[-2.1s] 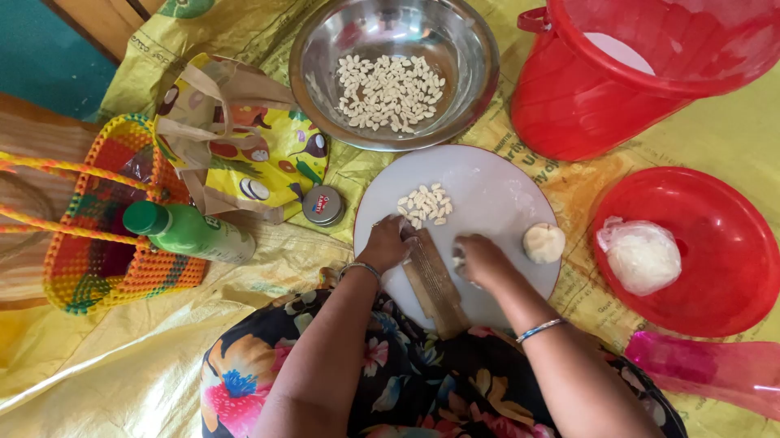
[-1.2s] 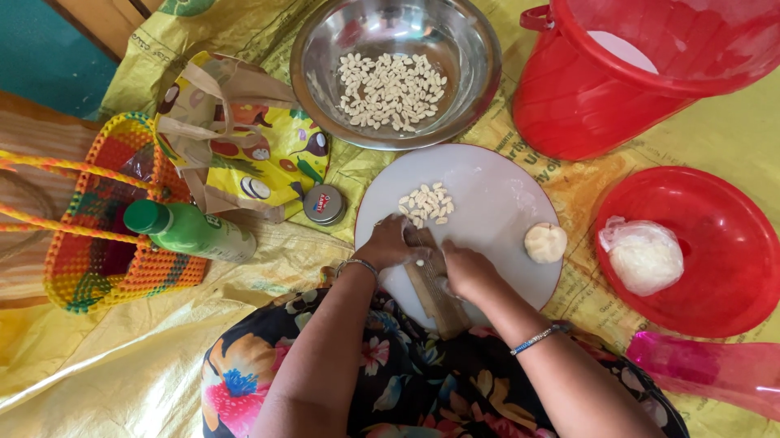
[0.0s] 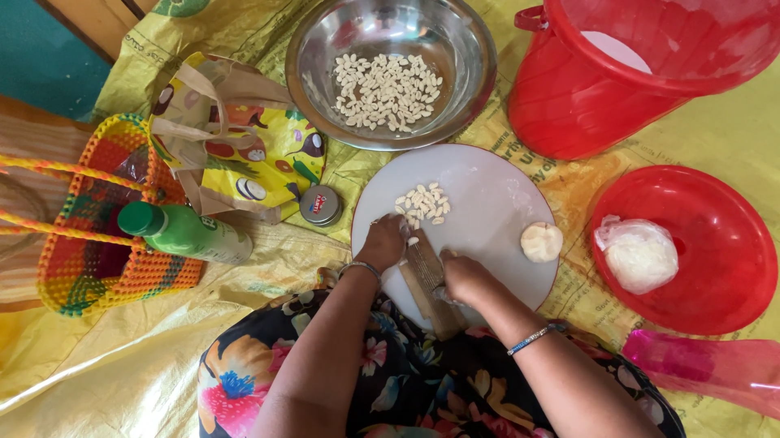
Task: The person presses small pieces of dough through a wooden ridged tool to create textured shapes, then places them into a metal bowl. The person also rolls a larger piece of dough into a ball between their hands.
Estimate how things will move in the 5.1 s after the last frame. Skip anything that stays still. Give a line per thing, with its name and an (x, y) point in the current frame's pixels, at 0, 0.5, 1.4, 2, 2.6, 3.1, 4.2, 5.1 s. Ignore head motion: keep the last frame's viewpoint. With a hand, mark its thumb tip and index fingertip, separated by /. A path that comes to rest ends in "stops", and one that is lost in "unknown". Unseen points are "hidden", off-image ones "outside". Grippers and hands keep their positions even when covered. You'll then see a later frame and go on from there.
left hand: (410, 226)/(405, 216) (409, 225)/(404, 226) (407, 244)/(404, 232) (424, 272)/(405, 216) (418, 247)/(404, 233) (408, 246)/(403, 236) (418, 249)/(405, 235) (423, 256)/(406, 229)
right hand: (443, 293)/(447, 259) (463, 282)/(448, 260) (441, 259)/(418, 244) (445, 292)/(446, 255) (458, 274)/(443, 245) (449, 294)/(438, 245) (443, 281)/(446, 236) (441, 296)/(442, 241)

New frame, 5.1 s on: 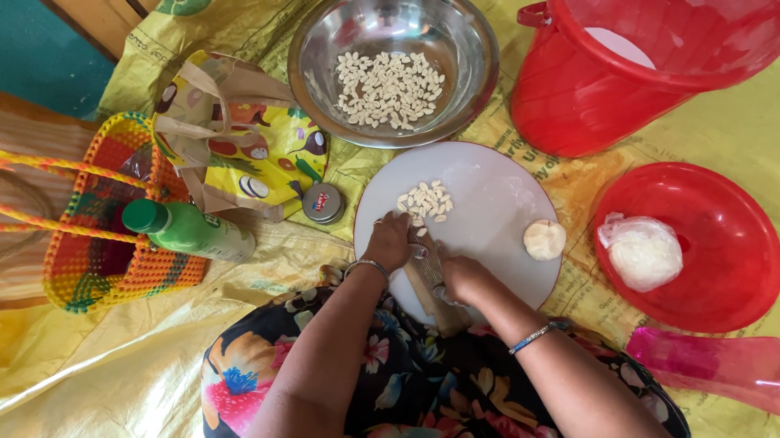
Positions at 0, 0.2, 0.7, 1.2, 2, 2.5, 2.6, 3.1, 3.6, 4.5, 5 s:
bunch of small shaped dough pieces: (425, 202) (425, 202) (425, 202) (425, 202) (430, 200) (379, 199) stops
left hand: (423, 254)/(407, 227) (423, 247)/(409, 233) (420, 252)/(409, 234) (413, 220)/(406, 219) (401, 200)/(421, 211) (392, 196)/(407, 207) (391, 198)/(402, 208) (315, 178)/(295, 156) (283, 155)/(283, 142) (284, 144)/(286, 131) (266, 138)/(295, 132)
right hand: (441, 294)/(443, 239) (445, 292)/(444, 240) (445, 293)/(450, 236) (444, 292)/(450, 236) (445, 291)/(449, 234) (412, 293)/(439, 236) (421, 297)/(440, 242) (417, 289)/(434, 250) (406, 256)/(403, 228) (395, 174)/(389, 155) (364, 146)/(367, 153)

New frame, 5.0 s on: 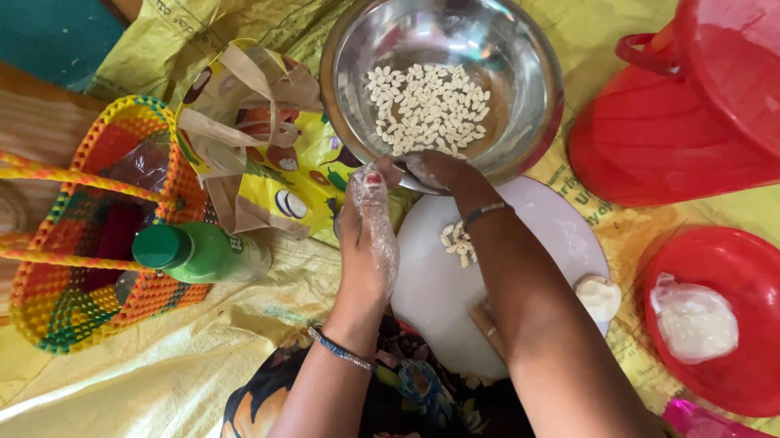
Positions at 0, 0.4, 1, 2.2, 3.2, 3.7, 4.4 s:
bunch of small shaped dough pieces: (458, 242) (458, 242) (458, 242) (456, 252) (471, 265) (471, 265) (448, 256)
right hand: (407, 158)/(405, 164) (431, 138)/(441, 114) (461, 147)/(465, 127) (459, 264)/(456, 223) (524, 160)/(514, 156) (552, 168)/(543, 163) (456, 257)/(447, 236)

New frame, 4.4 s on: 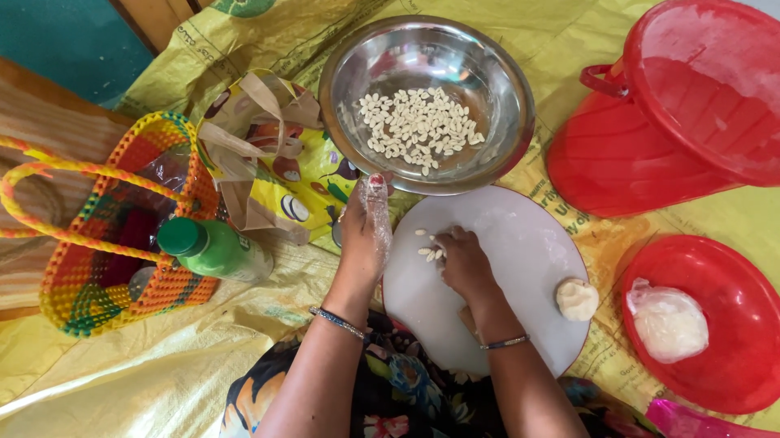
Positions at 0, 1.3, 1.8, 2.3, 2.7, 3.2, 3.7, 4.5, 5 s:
bunch of small shaped dough pieces: (433, 249) (455, 267) (455, 267) (454, 269) (454, 259) (454, 259) (442, 250) (490, 238) (485, 190)
left hand: (377, 183)/(387, 178) (389, 187)/(396, 180) (392, 185)/(395, 186) (392, 185)/(395, 185) (392, 188)/(394, 186) (399, 189)/(398, 187) (403, 191)/(399, 187) (409, 195)/(401, 185) (412, 197)/(403, 189)
right hand: (442, 262)/(435, 243) (550, 159)/(505, 145) (467, 180)/(456, 188) (456, 248)/(454, 238) (475, 298)/(479, 236) (480, 243)/(485, 220) (435, 271)/(437, 238) (506, 227)/(493, 223) (535, 167)/(490, 169)

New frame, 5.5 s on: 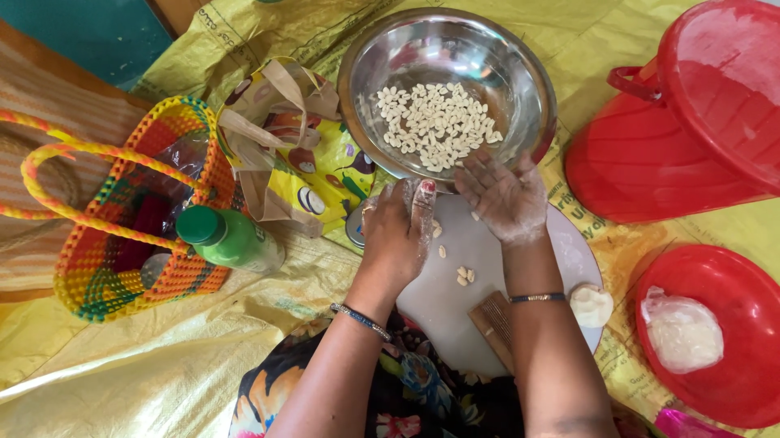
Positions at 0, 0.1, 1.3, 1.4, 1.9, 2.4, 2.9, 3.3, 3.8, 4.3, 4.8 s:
bare ball of dough: (591, 305) (591, 305) (591, 305) (591, 305) (591, 305) (591, 305) (591, 305) (591, 305) (591, 305) (591, 305) (555, 283)
left hand: (428, 196)/(408, 180) (426, 192)/(405, 175) (427, 189)/(414, 179) (427, 191)/(412, 178) (428, 195)/(410, 179) (429, 198)/(412, 179) (429, 197)/(418, 180) (430, 197)/(415, 179) (435, 196)/(412, 183) (380, 192)/(363, 183) (373, 238)/(355, 219)
right hand: (525, 154)/(477, 156) (489, 173)/(463, 175) (444, 250)/(452, 232) (430, 259)/(432, 242) (452, 243)/(457, 236) (499, 225)/(488, 226) (446, 297)/(445, 288) (457, 268)/(446, 256) (512, 174)/(516, 167) (575, 268)/(576, 260) (499, 274)/(531, 252)

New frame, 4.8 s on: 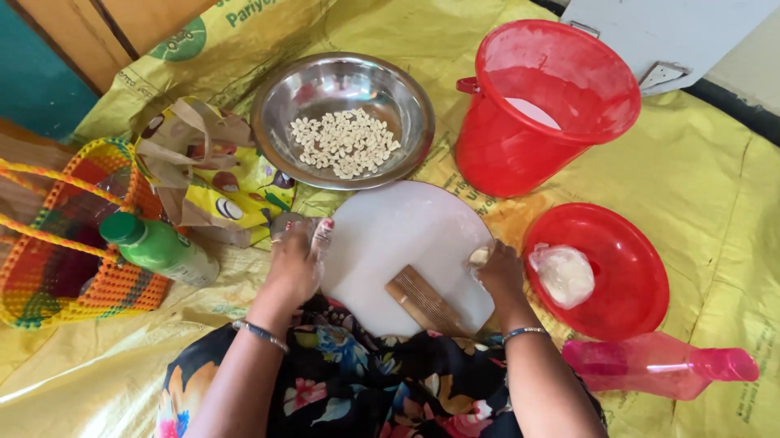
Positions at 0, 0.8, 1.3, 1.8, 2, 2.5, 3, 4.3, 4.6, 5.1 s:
bare ball of dough: (481, 257) (440, 330) (457, 335) (454, 330) (460, 316) (513, 350) (571, 433) hidden hidden (440, 383)
left hand: (325, 235)/(310, 219) (384, 262)/(439, 274) (413, 251)/(443, 285) (414, 250)/(435, 275) (403, 250)/(436, 257) (429, 273)/(478, 286) (442, 281)/(494, 283) (457, 370)/(464, 333) (442, 381)/(430, 357) (432, 368)/(424, 339)
right hand: (468, 264)/(499, 240) (479, 272)/(474, 254) (474, 292)/(461, 284) (466, 301)/(453, 283) (451, 316)/(466, 271) (458, 299)/(475, 266) (531, 270)/(504, 271) (477, 332)/(427, 301) (458, 335)/(429, 283) (451, 312)/(430, 282)

